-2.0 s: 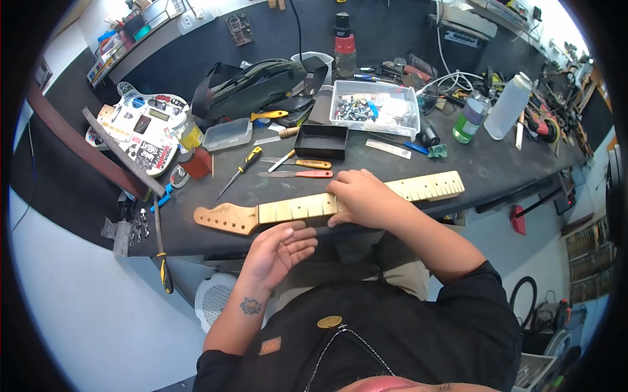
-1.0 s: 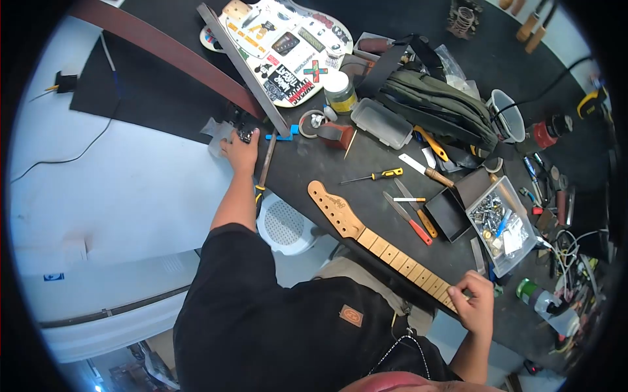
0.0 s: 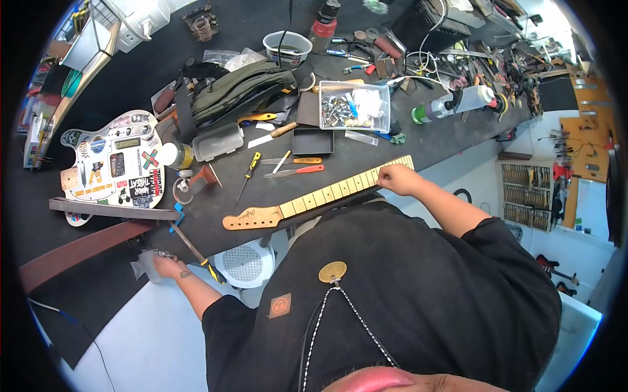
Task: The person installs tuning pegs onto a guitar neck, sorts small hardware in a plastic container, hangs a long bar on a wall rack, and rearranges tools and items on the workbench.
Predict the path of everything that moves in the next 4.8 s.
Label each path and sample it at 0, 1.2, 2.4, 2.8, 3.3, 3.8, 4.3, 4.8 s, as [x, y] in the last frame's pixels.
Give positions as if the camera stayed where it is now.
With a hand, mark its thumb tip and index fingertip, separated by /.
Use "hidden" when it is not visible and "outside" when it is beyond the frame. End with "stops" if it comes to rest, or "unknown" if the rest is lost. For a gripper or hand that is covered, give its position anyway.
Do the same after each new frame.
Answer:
clear plastic drawer of hardware: [354, 106] [354, 106] [350, 107] [351, 105] [350, 109] [351, 110] [375, 127] [385, 130]
bunch of chrome tuning pegs: [162, 256] [348, 94] hidden hidden hidden hidden hidden hidden
left hand: [153, 254]/[158, 250] [366, 84]/[356, 91] [372, 163]/[370, 158] [377, 175]/[374, 172] [376, 166]/[374, 164] [371, 128]/[356, 128] [382, 154]/[378, 135] [411, 190]/[397, 151]
right hand: [379, 183]/[383, 181] [396, 150]/[390, 133] [371, 118]/[355, 113] [371, 119]/[353, 108] [392, 112]/[379, 96] [393, 115]/[384, 100] [424, 145]/[406, 114] [418, 150]/[397, 126]

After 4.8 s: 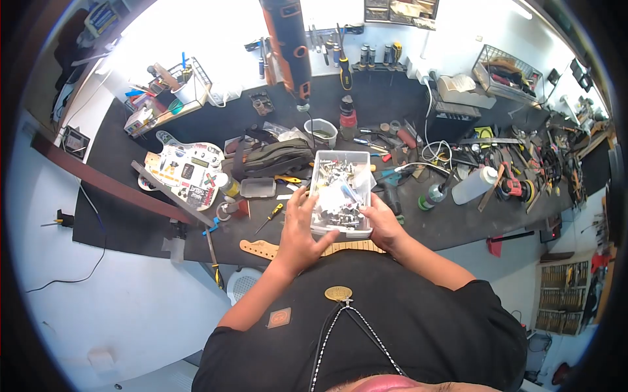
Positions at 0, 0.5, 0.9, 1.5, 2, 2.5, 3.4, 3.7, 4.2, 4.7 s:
clear plastic drawer of hardware: [341, 192] [298, 199] [291, 204] [246, 205] hidden hidden hidden hidden hidden hidden
left hand: [334, 230]/[314, 193] [284, 242]/[286, 234] [273, 253]/[279, 246] [233, 253]/[223, 251] unknown
right hand: [360, 208]/[355, 191] [331, 199]/[345, 164] [318, 199]/[317, 196] [285, 257]/[284, 210] [379, 199]/[377, 191] [387, 201]/[387, 195] [354, 221]/[355, 213] [356, 223]/[355, 215] [354, 230]/[353, 222] [352, 227]/[350, 220]

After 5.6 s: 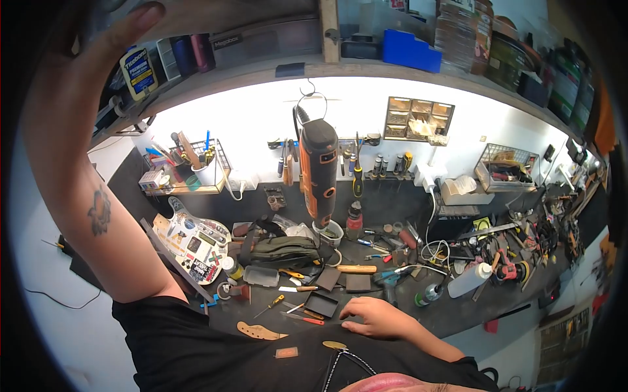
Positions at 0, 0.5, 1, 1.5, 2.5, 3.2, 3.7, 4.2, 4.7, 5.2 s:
clear plastic drawer of hardware: [211, 12] [211, 20] [274, 5] hidden hidden hidden hidden hidden hidden hidden
red- and orange-handled files: [307, 317] [307, 317] [307, 317] [307, 317] [307, 317] [315, 322] [325, 328] [297, 332] [356, 315] [369, 330]
blue-handled file: [374, 308] [374, 308] [374, 308] [374, 308] [374, 308] [374, 308] [374, 308] [367, 303] [361, 320] [397, 323]
right hand: [346, 326]/[346, 317] [344, 327]/[342, 317] [346, 330]/[345, 320] [338, 337]/[337, 330] [345, 338]/[342, 334] [364, 346]/[367, 341] [379, 313]/[380, 311] [370, 306]/[372, 303] [360, 318]/[354, 321] [369, 336]/[374, 330]

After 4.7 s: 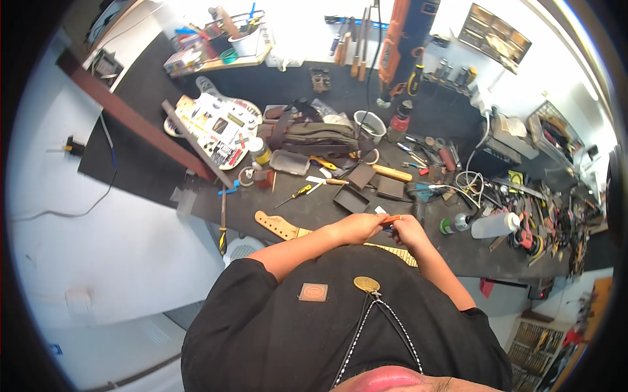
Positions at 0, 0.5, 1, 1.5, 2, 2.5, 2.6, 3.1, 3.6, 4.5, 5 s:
maple guitar neck: [306, 233] [306, 233] [306, 233] [348, 245] [311, 245] [137, 193] [135, 184] [144, 169] stops
long reddish-brown bar: [132, 120] [132, 120] [132, 120] [132, 120] [132, 120] [132, 120] [132, 120] [132, 120] [129, 117] [108, 120] [99, 111]
red- and orange-handled files: [389, 220] [394, 243] [442, 253] [450, 252] stops
blue-handled file: [391, 228] [421, 244] [440, 254] [453, 256] stops
left hand: [380, 229]/[386, 218] [392, 242]/[395, 233] [356, 254]/[355, 248] [339, 233]/[330, 241] [302, 230]/[286, 230] [142, 182]/[129, 192] [141, 176]/[129, 184] [145, 160]/[134, 167] [129, 115]/[111, 127] unknown
right hand: [393, 225]/[386, 227] [395, 249]/[401, 243] [447, 264]/[452, 265] [410, 265]/[408, 248] [405, 264]/[405, 250] [389, 262]/[391, 258] [384, 262]/[386, 259] [377, 262]/[380, 260] [375, 260]/[380, 259] stops

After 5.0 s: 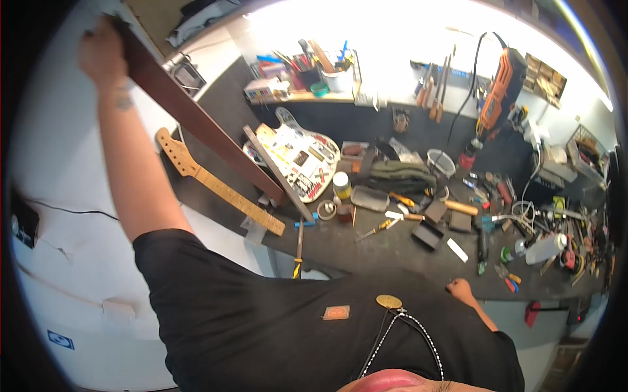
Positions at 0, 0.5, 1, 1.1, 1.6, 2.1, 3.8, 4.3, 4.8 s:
long reddish-brown bar: [191, 118] [304, 187] [526, 324] [553, 339] hidden hidden hidden hidden hidden

